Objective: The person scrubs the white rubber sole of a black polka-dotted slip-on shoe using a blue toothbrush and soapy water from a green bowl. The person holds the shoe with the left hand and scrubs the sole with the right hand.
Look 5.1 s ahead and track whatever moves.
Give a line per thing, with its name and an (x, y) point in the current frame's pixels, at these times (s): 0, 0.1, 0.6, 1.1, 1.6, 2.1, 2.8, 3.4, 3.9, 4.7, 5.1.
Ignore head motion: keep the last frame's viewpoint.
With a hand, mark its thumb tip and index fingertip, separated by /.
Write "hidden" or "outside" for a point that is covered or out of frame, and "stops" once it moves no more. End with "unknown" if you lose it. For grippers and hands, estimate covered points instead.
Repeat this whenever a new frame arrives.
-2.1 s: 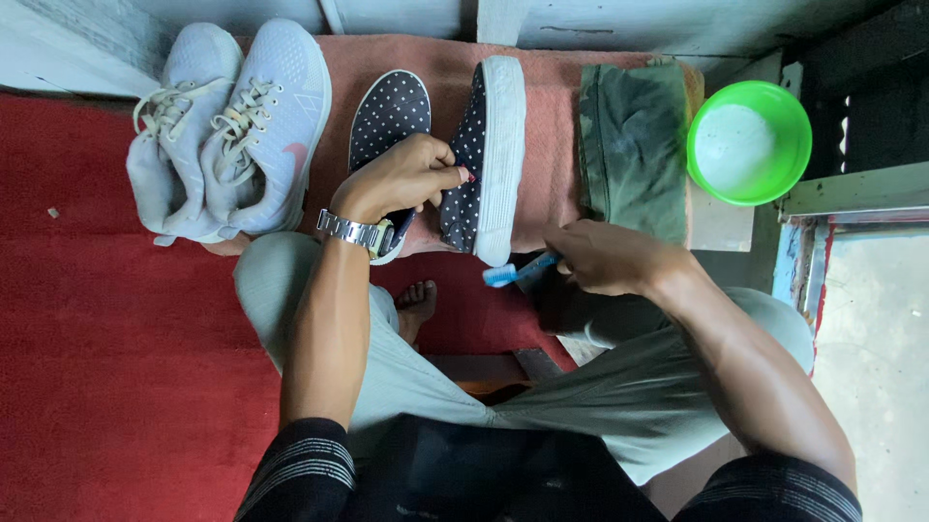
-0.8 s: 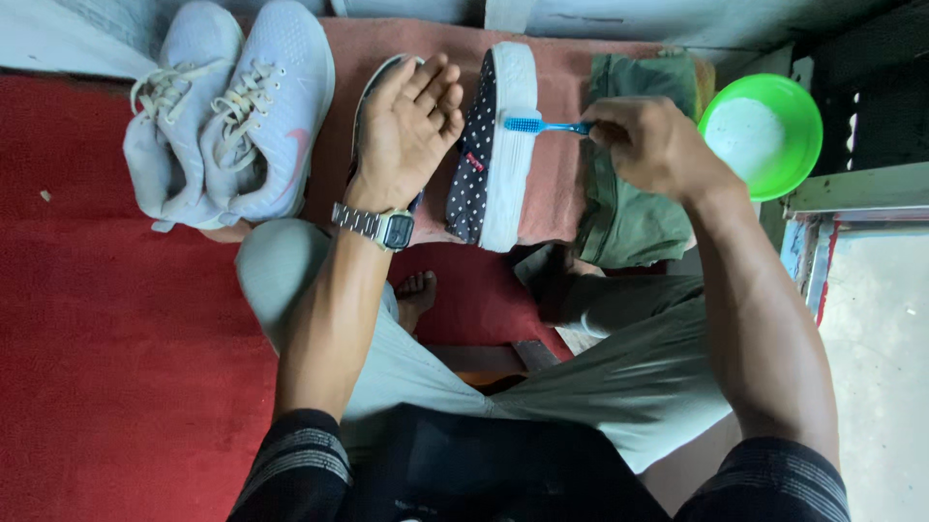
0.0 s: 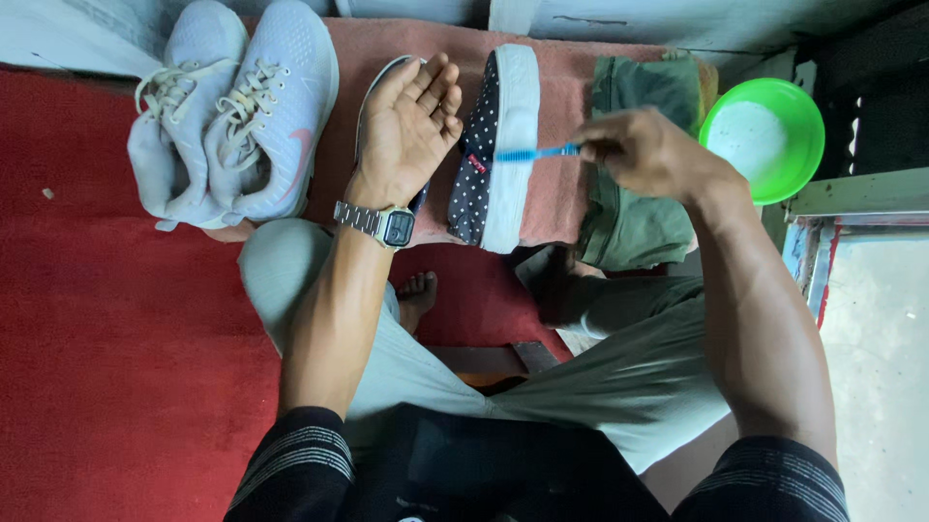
blue toothbrush: (553, 151) (561, 120) (554, 138) (556, 57) (573, 36) (549, 66) (562, 44) (556, 52) (561, 48) (557, 73) (563, 77)
left hand: (418, 65)/(443, 60) (419, 67)/(441, 61) (420, 68)/(440, 62) (426, 72)/(445, 66) (429, 72)/(446, 67) stops
right hand: (601, 154)/(570, 150) (610, 126)/(576, 117) (604, 139)/(562, 134) (605, 73)/(560, 47) (615, 51)/(600, 57) (607, 74)/(568, 74) (611, 52)/(569, 45) (624, 73)/(568, 52) (619, 66)/(579, 52) (614, 81)/(580, 79) (602, 83)/(585, 81)

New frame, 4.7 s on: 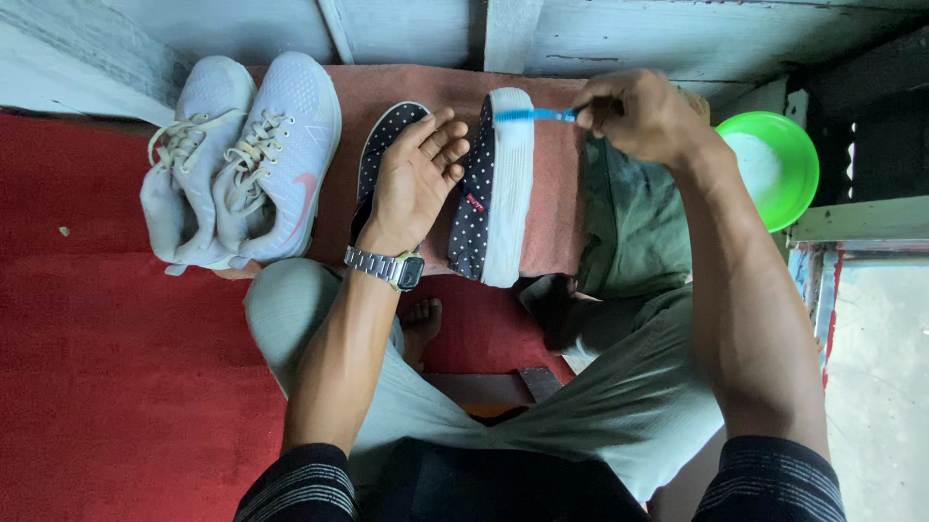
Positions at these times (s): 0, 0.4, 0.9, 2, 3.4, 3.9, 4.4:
blue toothbrush: (552, 115) (557, 117) (556, 117) (550, 154) (550, 168) (565, 151) (543, 185)
right hand: (607, 121)/(573, 120) (595, 123)/(579, 121) (609, 123)/(578, 120) (585, 150)/(567, 147) (583, 153)/(568, 153) (604, 137)/(580, 132) (580, 171)/(559, 171)

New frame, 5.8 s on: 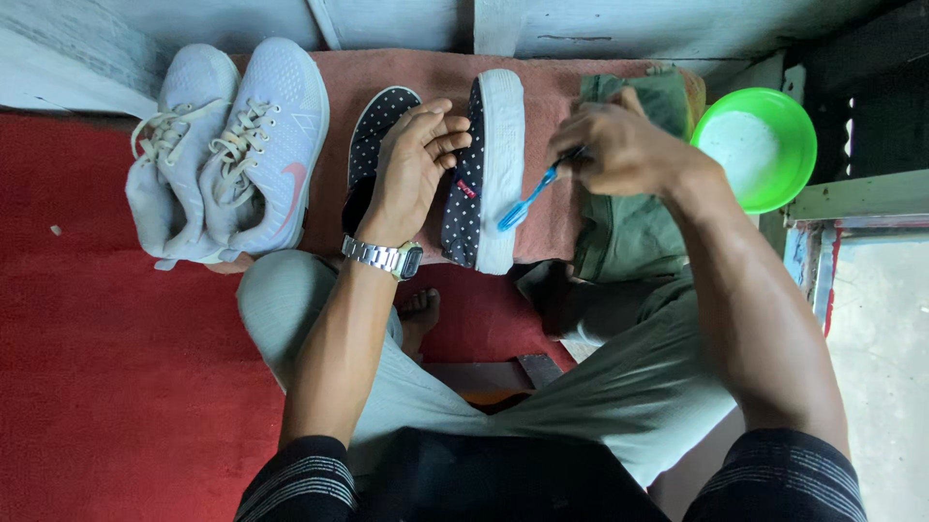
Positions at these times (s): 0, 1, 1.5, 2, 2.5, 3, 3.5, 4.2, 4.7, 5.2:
blue toothbrush: (539, 188) (544, 171) (524, 202) (542, 176) (540, 169) (536, 177) (553, 133) (548, 88) (549, 80) (538, 63)
right hand: (567, 173)/(556, 181) (585, 152)/(566, 159) (555, 189)/(540, 191) (588, 157)/(575, 170) (575, 162)/(563, 156) (583, 163)/(565, 166) (594, 120)/(571, 115) (594, 89)/(563, 77) (587, 81)/(569, 80) (579, 69)/(566, 73)

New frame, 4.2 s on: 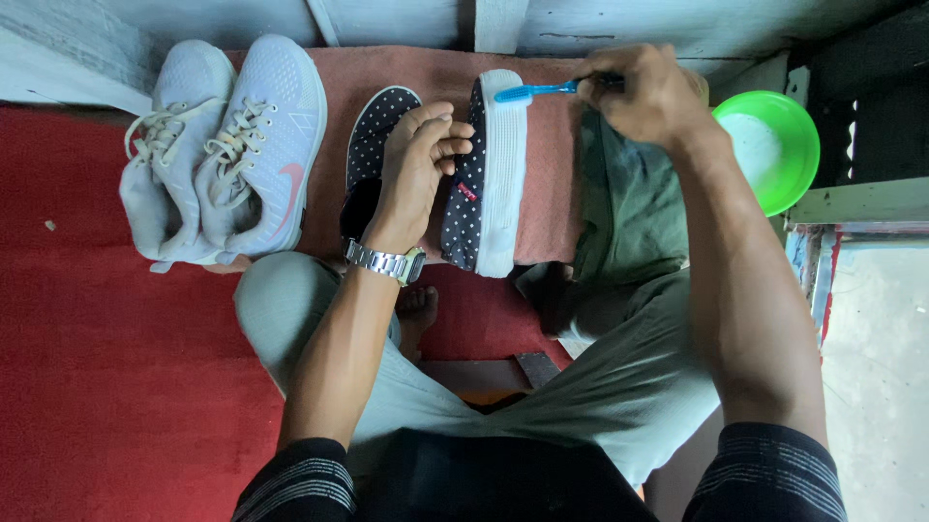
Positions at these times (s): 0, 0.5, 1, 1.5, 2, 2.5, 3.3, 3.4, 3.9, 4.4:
blue toothbrush: (550, 88) (552, 80) (541, 62) (540, 78) (546, 73) (545, 89) (551, 109) (551, 105) (545, 119) (550, 114)
left hand: (444, 120)/(450, 109) (445, 119)/(451, 106) (446, 122)/(450, 109) (448, 123)/(451, 109) (448, 123)/(451, 110) (447, 122)/(452, 109) (449, 122)/(453, 108) (449, 121)/(452, 109) (446, 122)/(451, 107) (450, 142)/(438, 132)
right hand: (597, 90)/(566, 77) (590, 81)/(572, 80) (582, 68)/(569, 72) (590, 85)/(560, 82) (585, 77)/(568, 76) (589, 92)/(567, 87) (576, 114)/(565, 102) (579, 107)/(570, 97) (579, 115)/(561, 114) (597, 119)/(568, 115)

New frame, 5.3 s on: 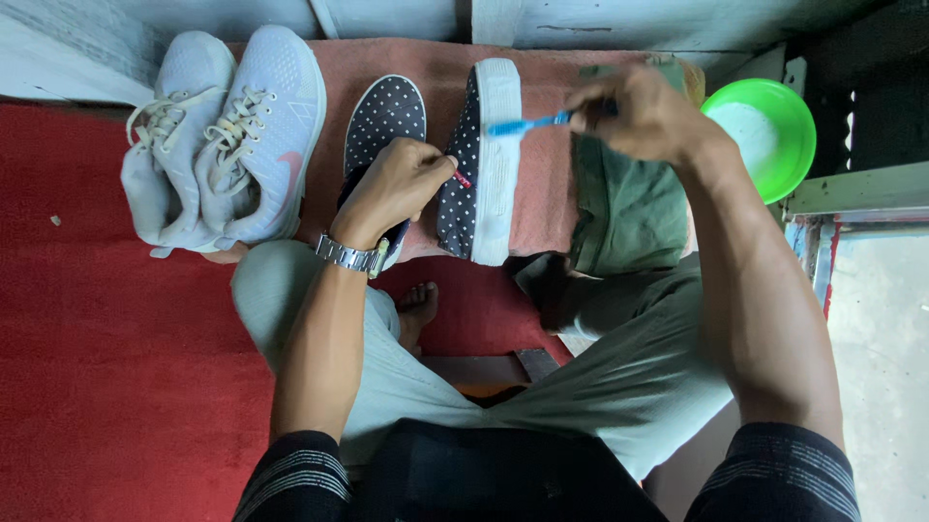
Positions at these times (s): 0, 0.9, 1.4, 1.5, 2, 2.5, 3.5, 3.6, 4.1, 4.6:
blue toothbrush: (541, 122) (544, 125) (542, 143) (550, 122) (532, 147) (547, 121) (544, 139) (541, 146) (523, 182) (542, 160)
right hand: (576, 125)/(564, 116) (582, 130)/(566, 120) (576, 141)/(561, 133) (594, 118)/(575, 111) (569, 134)/(550, 130) (589, 109)/(565, 97) (583, 127)/(562, 128) (581, 136)/(577, 139) (567, 169)/(545, 167) (586, 148)/(572, 145)

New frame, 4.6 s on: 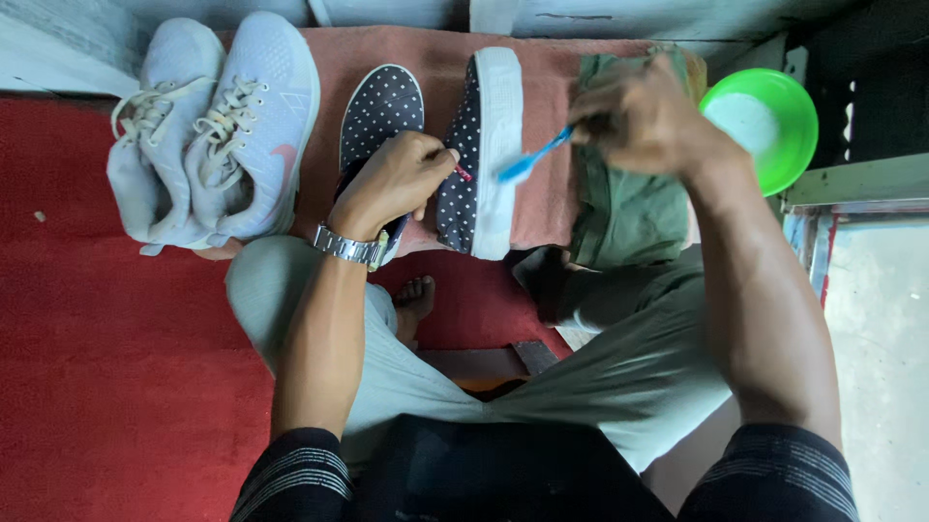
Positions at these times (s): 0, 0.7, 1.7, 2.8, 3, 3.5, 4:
blue toothbrush: (544, 151) (532, 180) (527, 186) (539, 168) (520, 210) (537, 186) (577, 147)
left hand: (452, 154)/(423, 181) (455, 153)/(423, 179) (454, 156)/(427, 186) (452, 154)/(422, 179) (452, 156)/(423, 183) (457, 154)/(432, 193) (469, 153)/(443, 178)
right hand: (590, 139)/(575, 135) (582, 156)/(557, 164) (573, 163)/(554, 171) (579, 150)/(559, 152) (558, 196)/(542, 195) (574, 180)/(562, 172) (616, 137)/(605, 131)

